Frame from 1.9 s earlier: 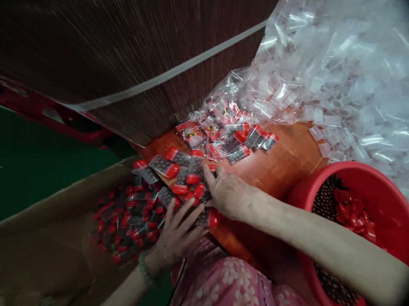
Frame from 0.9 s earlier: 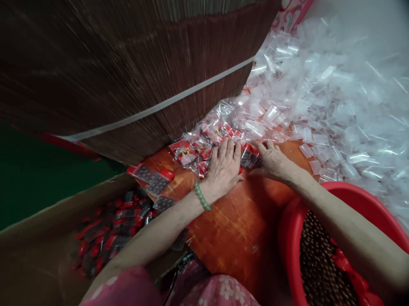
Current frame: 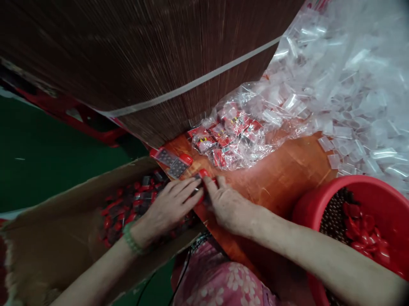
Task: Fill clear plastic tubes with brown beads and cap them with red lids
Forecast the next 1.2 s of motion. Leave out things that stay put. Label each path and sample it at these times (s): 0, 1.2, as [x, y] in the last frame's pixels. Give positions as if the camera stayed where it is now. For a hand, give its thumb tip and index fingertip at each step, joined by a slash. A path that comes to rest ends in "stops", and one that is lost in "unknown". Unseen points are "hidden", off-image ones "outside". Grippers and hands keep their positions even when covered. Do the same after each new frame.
left hand: [188, 200]/[203, 194] [151, 191]/[153, 182]
right hand: [212, 204]/[202, 177] [216, 224]/[210, 217]

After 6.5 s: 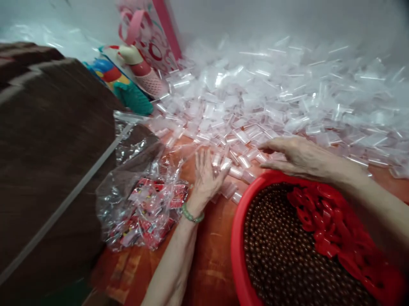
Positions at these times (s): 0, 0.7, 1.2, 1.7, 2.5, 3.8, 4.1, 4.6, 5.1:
handful of empty clear tubes: hidden [243, 160] [252, 143] [311, 188] [317, 230] [289, 208] [293, 208] stops
left hand: [230, 171]/[212, 151] [251, 180]/[231, 144] [248, 148]/[251, 130] [302, 188]/[316, 148] [283, 219]/[301, 214] [269, 228]/[277, 216] [257, 240]/[266, 229] [259, 237]/[270, 234] [259, 237]/[269, 234]
right hand: [254, 165]/[251, 150] [256, 178]/[243, 141] [244, 153]/[237, 138] [307, 206]/[281, 143] [318, 228]/[321, 196] [296, 228]/[292, 222] [290, 237]/[288, 236] [285, 253]/[277, 250] [291, 258]/[284, 252]

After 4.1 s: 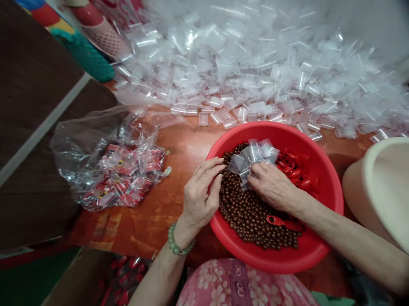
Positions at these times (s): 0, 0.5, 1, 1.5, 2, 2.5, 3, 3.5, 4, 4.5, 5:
clear plastic tube: hidden hidden [248, 190] [236, 198] [250, 200] [251, 194] [247, 194] [241, 194] [240, 192] [246, 192] [241, 189]
left hand: [219, 177]/[226, 168] [221, 176]/[230, 172] [221, 175]/[229, 172] [221, 175]/[230, 172] [245, 208]/[247, 173] [252, 207]/[259, 180] [249, 202]/[253, 201] [249, 201]/[250, 201] [249, 199]/[249, 200] [247, 197]/[246, 200] [247, 198]/[250, 189]
right hand: [252, 184]/[251, 184] [247, 195]/[242, 196] [252, 199]/[248, 196] [239, 214]/[231, 205] [257, 218]/[239, 197] [255, 209]/[242, 184] [254, 204]/[247, 198] [254, 198]/[249, 195] [252, 197]/[252, 196] [259, 206]/[265, 202] [273, 200]/[268, 200]

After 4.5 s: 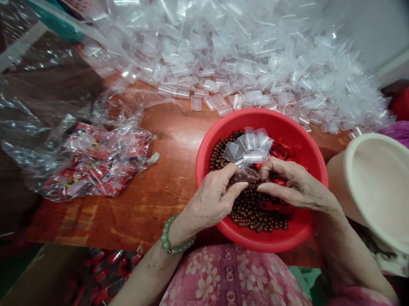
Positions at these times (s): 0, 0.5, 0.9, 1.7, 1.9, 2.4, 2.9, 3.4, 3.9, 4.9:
clear plastic tube: [244, 176] [239, 173] [242, 181] [241, 179] [242, 179] [240, 179] [235, 176] [238, 176] [234, 177] [238, 176]
red plastic lid: hidden [263, 185] [256, 164] [257, 175] [258, 168] [246, 170] [240, 169] [241, 165] [239, 170] [245, 171]
left hand: [245, 180]/[243, 184] [246, 181]/[248, 173] [252, 187]/[253, 183] [249, 185]/[251, 185] [249, 185]/[252, 188] [245, 185]/[244, 187] [244, 181]/[249, 179] [248, 180]/[248, 181] [244, 180]/[245, 185] [245, 176]/[248, 186]
right hand: [258, 188]/[263, 185] [267, 186]/[261, 187] [252, 169]/[254, 166] [257, 180]/[253, 170] [260, 176]/[256, 163] [251, 177]/[244, 172] [251, 177]/[238, 168] [249, 169]/[245, 167] [246, 179]/[238, 176] [254, 177]/[247, 164]

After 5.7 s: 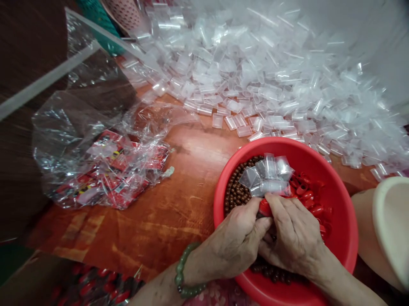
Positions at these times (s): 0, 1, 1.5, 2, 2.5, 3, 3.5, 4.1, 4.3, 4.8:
clear plastic tube: hidden hidden [255, 198] [245, 211] [247, 217] [240, 213] [244, 205] [274, 208] [265, 206] [267, 203]
right hand: [258, 229]/[263, 194] [275, 198]/[268, 192] [248, 179]/[241, 174] [254, 214]/[245, 212] [252, 222]/[248, 218] [243, 222]/[238, 214] [248, 220]/[238, 200] [277, 217]/[260, 197] [272, 217]/[257, 194] [269, 216]/[261, 191]

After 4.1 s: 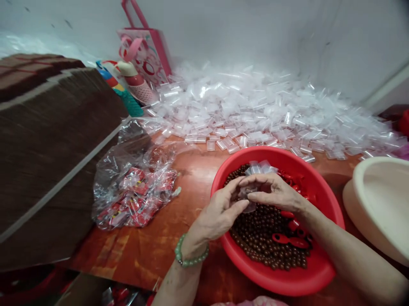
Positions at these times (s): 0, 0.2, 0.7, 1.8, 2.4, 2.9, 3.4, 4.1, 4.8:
clear plastic tube: [247, 193] [243, 194] [245, 192] [238, 195] [244, 198] [244, 201] [245, 197] [241, 187] [234, 193]
red plastic lid: [290, 241] [290, 241] [290, 241] [281, 236] [265, 186] [261, 193] [262, 190] [259, 189] [241, 187]
left hand: [250, 201]/[252, 177] [249, 203]/[252, 181] [247, 200]/[252, 178] [250, 208]/[246, 190] [249, 204]/[255, 199] [249, 206]/[251, 211] [249, 201]/[252, 206] [247, 197]/[249, 189] [249, 191]/[255, 182]
right hand: [248, 197]/[238, 188] [246, 199]/[235, 186] [245, 200]/[237, 183] [280, 238]/[274, 240] [267, 191]/[258, 179] [252, 205]/[250, 204] [250, 201]/[250, 201] [257, 184]/[251, 181] [238, 190]/[226, 176]

